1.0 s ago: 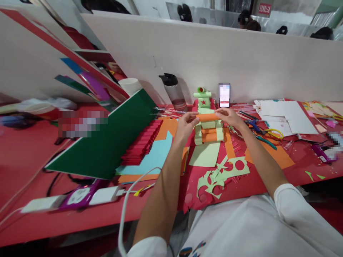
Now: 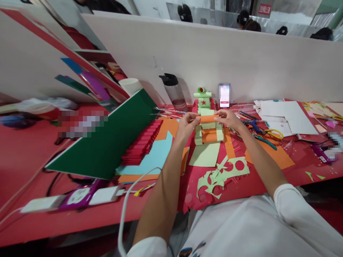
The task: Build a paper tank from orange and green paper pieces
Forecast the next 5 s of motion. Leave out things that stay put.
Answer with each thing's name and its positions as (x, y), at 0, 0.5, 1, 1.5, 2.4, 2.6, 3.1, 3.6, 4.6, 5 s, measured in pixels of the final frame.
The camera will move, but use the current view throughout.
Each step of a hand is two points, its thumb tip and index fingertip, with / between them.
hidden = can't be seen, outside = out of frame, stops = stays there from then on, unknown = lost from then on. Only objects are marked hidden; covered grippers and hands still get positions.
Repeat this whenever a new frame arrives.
orange paper tube: (208, 119) (209, 118) (209, 118) (209, 119) (209, 119) (209, 119) (208, 118) (213, 120) (221, 136) (222, 133)
light green paper sheet: (205, 154) (205, 154) (205, 154) (205, 154) (205, 154) (205, 154) (205, 154) (205, 154) (208, 154) (208, 144)
left hand: (201, 118)/(199, 116) (204, 119)/(202, 118) (204, 119)/(202, 118) (203, 119)/(202, 117) (203, 119)/(202, 116) (203, 119)/(202, 116) (204, 119)/(202, 116) (211, 121)/(208, 115) (211, 169)/(217, 152) (199, 155)/(212, 151)
right hand: (213, 119)/(214, 117) (213, 121)/(214, 117) (213, 121)/(214, 118) (214, 120)/(216, 118) (214, 121)/(216, 119) (215, 123)/(216, 119) (215, 121)/(217, 119) (214, 127)/(218, 124) (219, 141)/(219, 134) (220, 136)/(221, 132)

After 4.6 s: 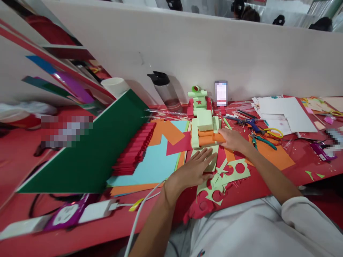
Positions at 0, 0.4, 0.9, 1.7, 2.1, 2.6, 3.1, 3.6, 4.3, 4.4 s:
orange paper tube: (220, 138) (221, 134) (248, 130) (233, 140) (243, 125) (249, 122) (247, 134) (267, 126) (224, 139) (224, 138)
light green paper sheet: (207, 157) (207, 147) (235, 154) (240, 154) (236, 148) (226, 145) (217, 156) (233, 144) (242, 152) (241, 152)
left hand: (211, 172)/(216, 154) (197, 160)/(211, 155) (213, 140)/(211, 142) (213, 148)/(218, 144) (218, 148)/(220, 140) (224, 149)/(224, 137) (216, 152)/(220, 142) (212, 145)/(211, 148) (219, 149)/(218, 145) (217, 149)/(218, 143)
right hand: (218, 142)/(217, 135) (218, 137)/(219, 133) (244, 138)/(240, 134) (229, 143)/(225, 144) (236, 127)/(232, 130) (243, 115)/(238, 118) (244, 142)/(242, 141) (260, 127)/(262, 130) (220, 143)/(220, 137) (220, 144)/(220, 137)

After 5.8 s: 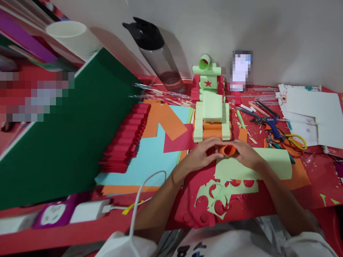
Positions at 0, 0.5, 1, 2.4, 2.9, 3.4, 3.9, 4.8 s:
orange paper tube: (227, 151) (226, 147) (226, 146) (227, 149) (228, 149) (227, 149) (226, 147) (242, 151)
left hand: (224, 154)/(228, 146) (223, 156)/(225, 147) (223, 156)/(224, 147) (224, 156)/(220, 145) (224, 155)/(220, 145) (223, 154)/(218, 145) (215, 154)/(217, 140) (220, 152)/(223, 141)
right hand: (227, 153)/(219, 145) (229, 153)/(221, 142) (226, 156)/(220, 143) (245, 139)/(240, 134) (266, 130)/(263, 129) (238, 146)/(238, 143) (243, 140)/(242, 139) (240, 151)/(236, 143)

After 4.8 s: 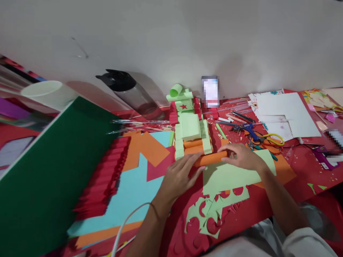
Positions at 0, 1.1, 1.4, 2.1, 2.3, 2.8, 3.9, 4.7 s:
orange paper tube: (210, 158) (152, 141) (148, 147) stops
light green paper sheet: (237, 173) (237, 173) (237, 173) (237, 173) (237, 173) (237, 173) (237, 171) (218, 187)
green and orange paper tank body: (192, 136) (192, 136) (192, 136) (191, 134) (192, 133) (191, 135) (187, 131) (181, 132)
left hand: (202, 166)/(203, 154) (164, 152)/(159, 139) (177, 151)/(174, 141) (168, 152)/(173, 140) (180, 155)/(177, 138) (177, 155)/(177, 141) (183, 149)/(174, 140) (182, 149)/(176, 143)
right hand: (221, 160)/(217, 153) (214, 155)/(211, 143) (211, 158)/(208, 142) (204, 175)/(191, 160) (206, 170)/(193, 157) (211, 165)/(208, 158) (221, 156)/(209, 157) (216, 154)/(211, 150)

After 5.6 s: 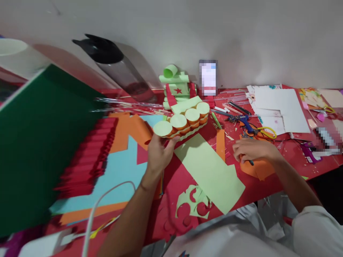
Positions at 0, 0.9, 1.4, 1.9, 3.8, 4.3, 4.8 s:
green and orange paper tank body: (182, 120) (188, 121) (186, 121) (185, 120) (186, 119) (188, 118) (192, 123)
orange paper sheet: (258, 164) (257, 161) (264, 154) (268, 152) (176, 147) (175, 145) (185, 157)
left hand: (178, 135)/(172, 129) (180, 137)/(173, 130) (180, 137)/(174, 131) (179, 137)/(173, 130) (177, 143)/(172, 132) stops
right hand: (241, 159)/(243, 163) (241, 155)/(244, 159) (249, 143)/(251, 149) (277, 127)/(269, 135) (179, 130)/(173, 123) (189, 122)/(180, 128) (203, 135)/(189, 143)

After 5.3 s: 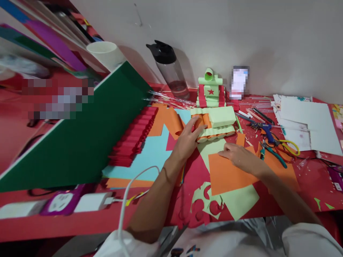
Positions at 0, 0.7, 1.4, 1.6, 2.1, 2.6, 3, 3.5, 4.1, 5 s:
light green pen: (238, 123) (238, 123) (238, 123) (238, 123) (238, 123) (239, 123) (249, 116) (241, 120) (231, 153) (229, 156)
left hand: (197, 134)/(206, 126) (218, 160)/(219, 160) (213, 163)/(221, 157) (213, 164)/(222, 157) (214, 165)/(223, 156) (216, 165)/(224, 156) (221, 165)/(223, 156) (218, 167)/(223, 157) (213, 171)/(219, 165) (213, 172)/(219, 166)
right hand: (231, 155)/(221, 158) (232, 155)/(227, 154) (229, 152)/(227, 152) (230, 153)/(228, 153) (230, 152)/(228, 152) (240, 128)/(239, 122) (247, 121)/(244, 117) (240, 122)/(237, 123) (224, 152)/(225, 153) (223, 158)/(223, 158)

